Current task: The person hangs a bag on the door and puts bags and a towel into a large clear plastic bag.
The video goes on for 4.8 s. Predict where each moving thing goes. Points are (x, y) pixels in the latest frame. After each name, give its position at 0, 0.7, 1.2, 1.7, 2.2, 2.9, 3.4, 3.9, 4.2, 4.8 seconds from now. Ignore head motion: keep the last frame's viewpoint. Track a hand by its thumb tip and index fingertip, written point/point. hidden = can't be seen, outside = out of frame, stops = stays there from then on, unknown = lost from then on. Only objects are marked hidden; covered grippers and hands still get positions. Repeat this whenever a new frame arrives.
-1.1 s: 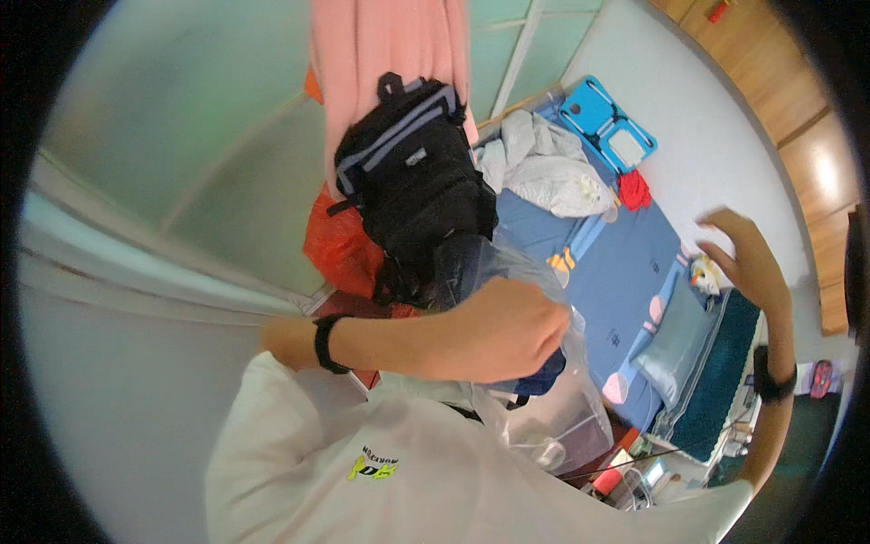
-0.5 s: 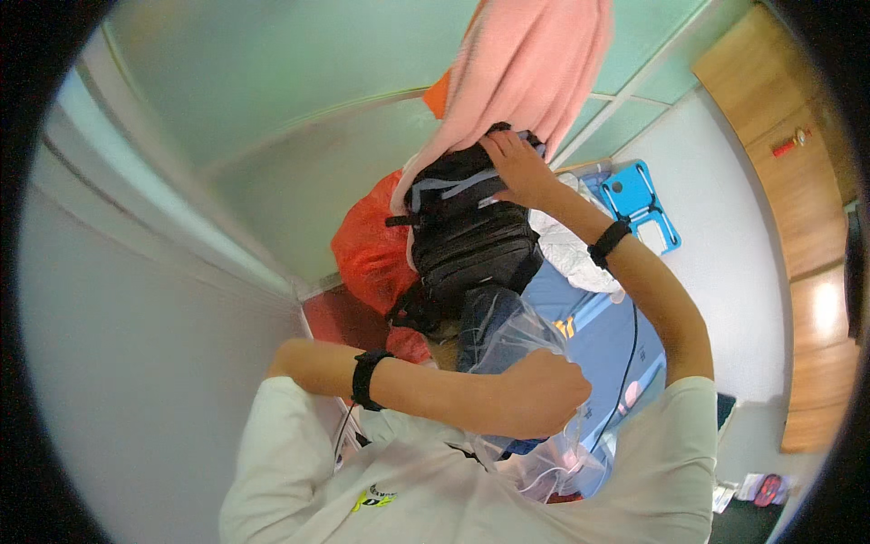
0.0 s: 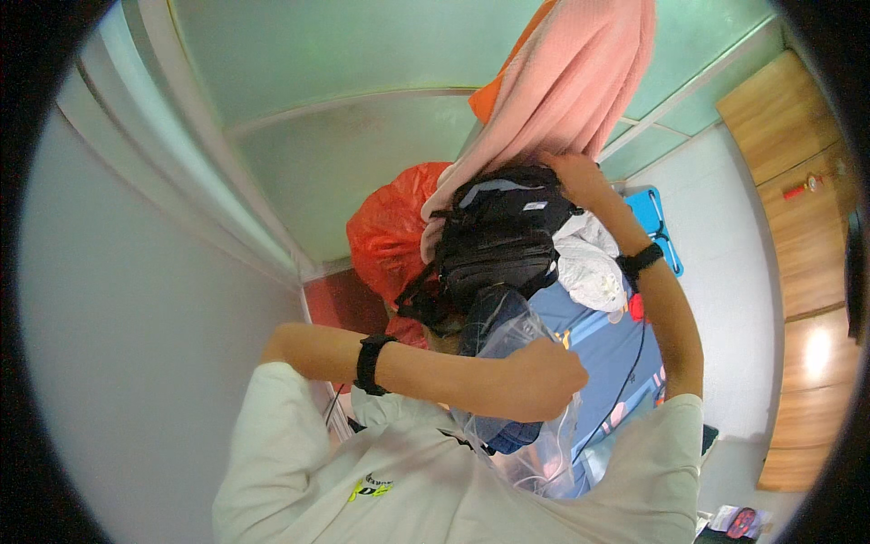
black backpack with grey-blue trim: (506, 204) (742, 356) (712, 454) (648, 507) outside (575, 501) (542, 495) (499, 476) (488, 474) (498, 479)
large clear plastic bag with navy backpack: (519, 367) (570, 446) (665, 397) (564, 380) (537, 370) (543, 379) (510, 359) (488, 345) (490, 348) (490, 352)
left hand: (554, 398)/(551, 388) (629, 392)/(612, 389) (746, 307)/(721, 309) (568, 385)/(556, 375) (523, 399)/(541, 392) (528, 426)/(546, 423) (450, 438)/(440, 429) (432, 421)/(423, 427) (441, 422)/(452, 426) (428, 446)/(423, 450)
right hand: (562, 178)/(543, 159) (805, 366)/(815, 347) (764, 510)/(775, 502) unknown

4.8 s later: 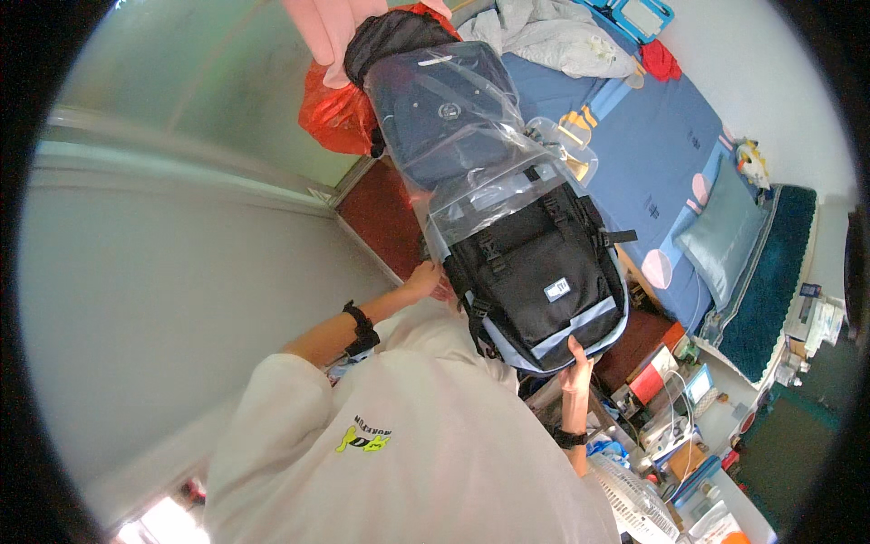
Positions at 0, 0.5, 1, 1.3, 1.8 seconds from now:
black backpack with grey-blue trim: (533, 272) (519, 271) (524, 272) (511, 273) (520, 277)
left hand: (441, 260)/(443, 270) (428, 232)/(429, 240) (436, 250)/(435, 251) (427, 258)/(420, 249) (515, 203)/(528, 174)
right hand: (570, 340)/(577, 325) (549, 339)/(558, 326) (550, 338)/(549, 327) (539, 341)/(544, 330) (535, 347)/(537, 341)

